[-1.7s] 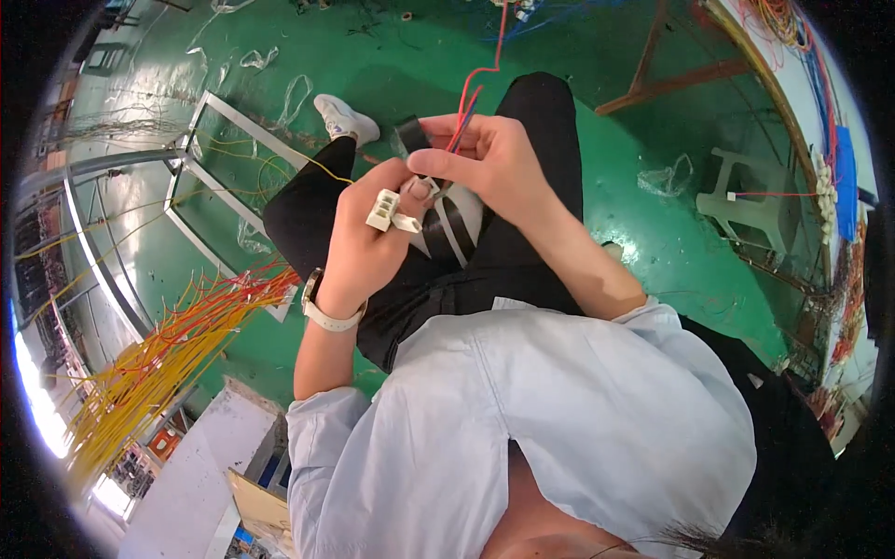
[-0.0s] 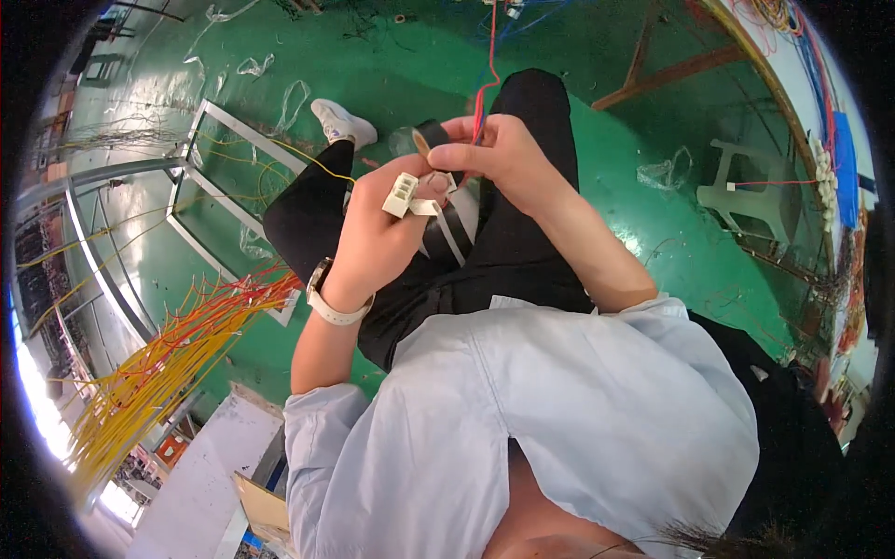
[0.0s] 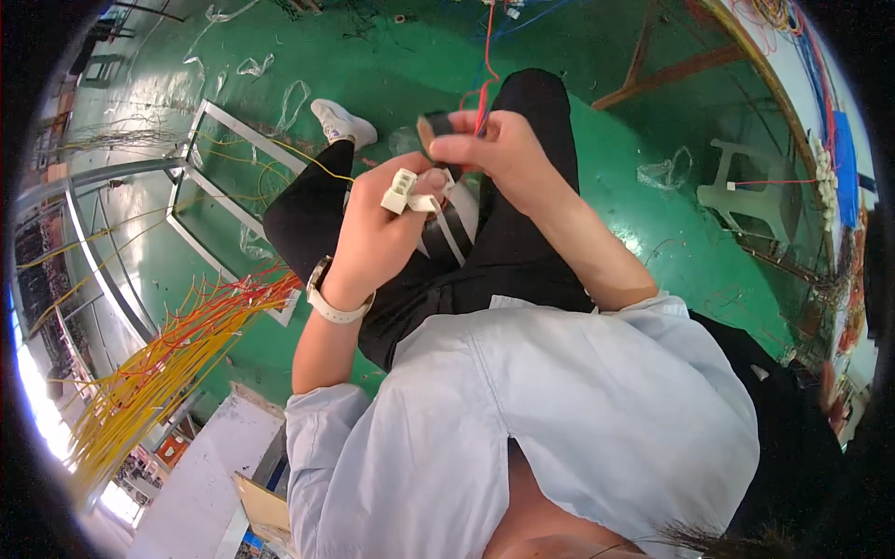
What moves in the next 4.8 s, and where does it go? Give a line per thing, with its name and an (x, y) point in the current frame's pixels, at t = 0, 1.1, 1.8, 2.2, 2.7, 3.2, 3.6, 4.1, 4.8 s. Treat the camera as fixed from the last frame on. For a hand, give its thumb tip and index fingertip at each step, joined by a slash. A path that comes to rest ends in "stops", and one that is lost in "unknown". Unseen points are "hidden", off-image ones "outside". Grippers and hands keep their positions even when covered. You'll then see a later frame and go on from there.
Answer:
black electrical tape roll: (435, 131) (459, 185) (439, 194) (425, 183) (390, 178) (421, 233) (391, 211) (392, 204) (412, 230)
wire harness with white connectors: (436, 179) (421, 178) (406, 193) (412, 190) (409, 219) (401, 225) (355, 231) (371, 211) (368, 212)
left hand: (433, 173)/(432, 188) (410, 173)/(408, 190) (400, 199)/(397, 205) (402, 203)/(402, 181) (408, 221)/(415, 247) (392, 223)/(391, 250) (347, 236)/(356, 252) (370, 227)/(364, 232) (366, 215)/(374, 233)
right hand: (443, 142)/(435, 130) (440, 166)/(427, 160) (444, 193)/(418, 173) (437, 212)/(418, 151) (419, 201)/(401, 159) (438, 229)/(407, 192) (409, 214)/(375, 201) (394, 229)/(368, 203) (415, 208)/(396, 209)

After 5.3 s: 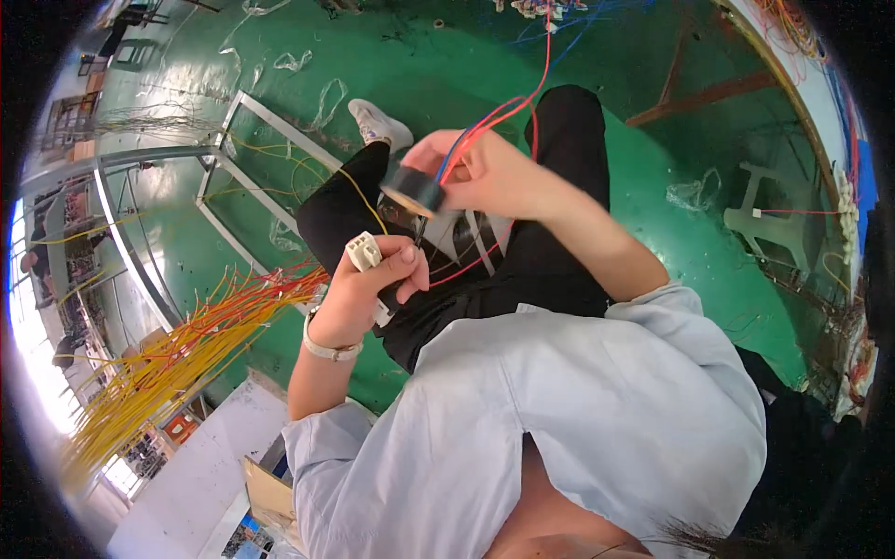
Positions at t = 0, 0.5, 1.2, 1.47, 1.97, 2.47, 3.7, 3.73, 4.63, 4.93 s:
black electrical tape roll: (413, 190) (460, 215) (456, 239) (471, 186) (484, 220) (477, 188) hidden hidden hidden outside
wire harness with white connectors: (418, 238) (437, 215) (427, 226) (451, 234) (464, 221) (480, 232) (477, 250) (481, 256) (395, 252) (395, 247)
left hand: (412, 245)/(415, 281) (434, 226)/(436, 230) (419, 217)/(428, 237) (437, 243)/(439, 273) (456, 221)/(458, 243) (466, 229)/(469, 266) (454, 257)/(445, 281) (458, 264)/(447, 285) (379, 257)/(398, 289) (310, 227)/(386, 237)
right hand: (434, 203)/(411, 178) (468, 237)/(439, 200) (490, 238)/(463, 212) (470, 213)/(451, 166) (492, 234)/(478, 209) (499, 197)/(477, 178) (503, 253)/(503, 243) (505, 261)/(511, 253) outside (430, 203)/(426, 191)

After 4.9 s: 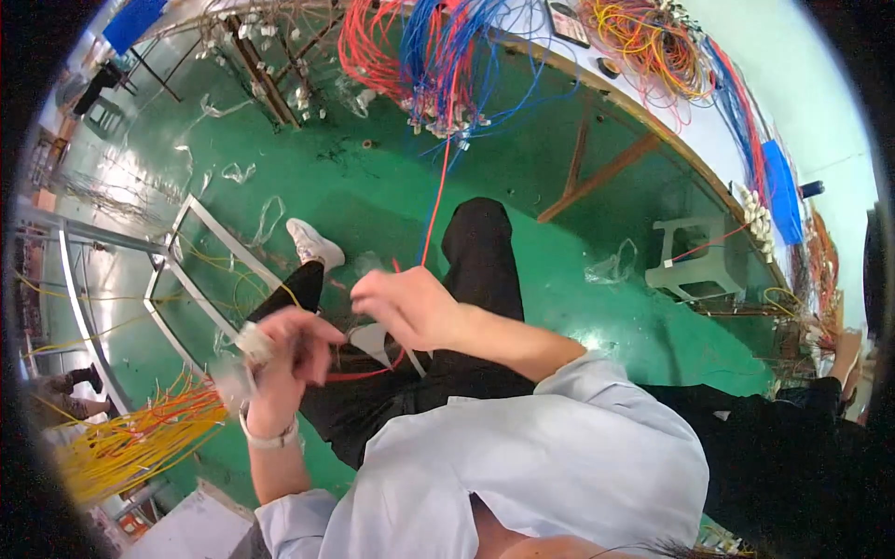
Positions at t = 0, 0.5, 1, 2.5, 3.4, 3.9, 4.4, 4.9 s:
wire harness with white connectors: (336, 344) (316, 391) (316, 430) (320, 346) (330, 292) (380, 313) (348, 313) (361, 342)
left hand: (272, 322)/(328, 335) (242, 370)/(260, 390) (271, 439)/(282, 448) (275, 320)/(300, 322) (283, 237)/(311, 240) (378, 312)/(385, 326) (322, 303)/(343, 305) (376, 358)/(378, 364)
right hand: (361, 310)/(358, 300) (359, 368)/(354, 353) (448, 132)/(439, 134) (403, 387)/(403, 385) (419, 382)/(425, 389) (450, 179)/(421, 180) (372, 337)/(375, 342) (373, 218)/(343, 241)

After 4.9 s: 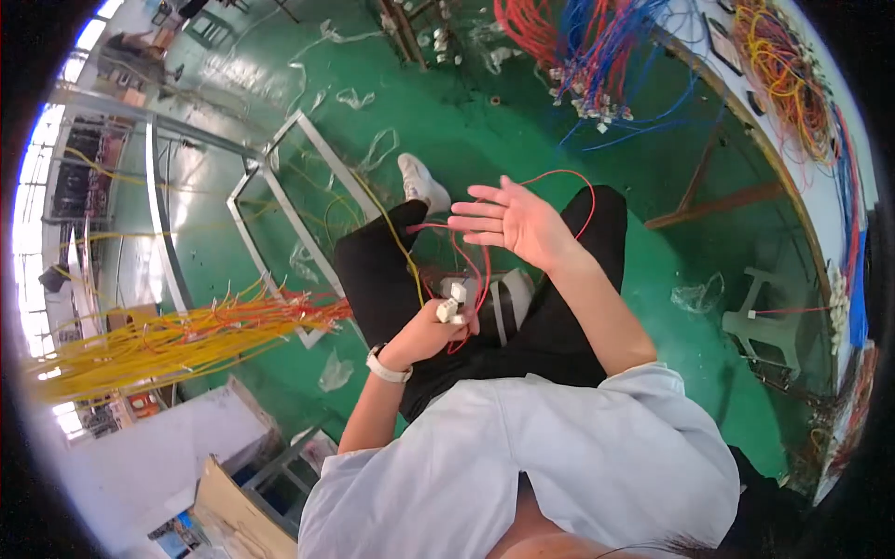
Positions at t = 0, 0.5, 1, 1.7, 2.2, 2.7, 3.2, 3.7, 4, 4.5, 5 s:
wire harness with white connectors: (459, 296) (461, 276) (426, 331) (403, 257) (446, 267) (438, 234) (428, 235) (441, 246) (469, 222) (498, 230) (502, 230)
left hand: (469, 316)/(468, 323) (457, 265)/(474, 254) (367, 302)/(375, 323) (353, 221)/(374, 199) (439, 252)/(448, 271) (408, 195)/(426, 185) (425, 210)/(423, 215) (425, 231)/(439, 217) (461, 193)/(480, 183) (497, 211)/(513, 201) (509, 211)/(525, 198)
right hand: (510, 178)/(471, 192) (485, 229)/(487, 272) (489, 251)/(487, 238) (498, 307)/(503, 312) (406, 214)/(408, 188) (477, 252)/(479, 259) (469, 221)/(470, 198) (465, 79)/(452, 74) (485, 185)/(465, 155) (508, 233)/(525, 233) (519, 239)/(525, 240)

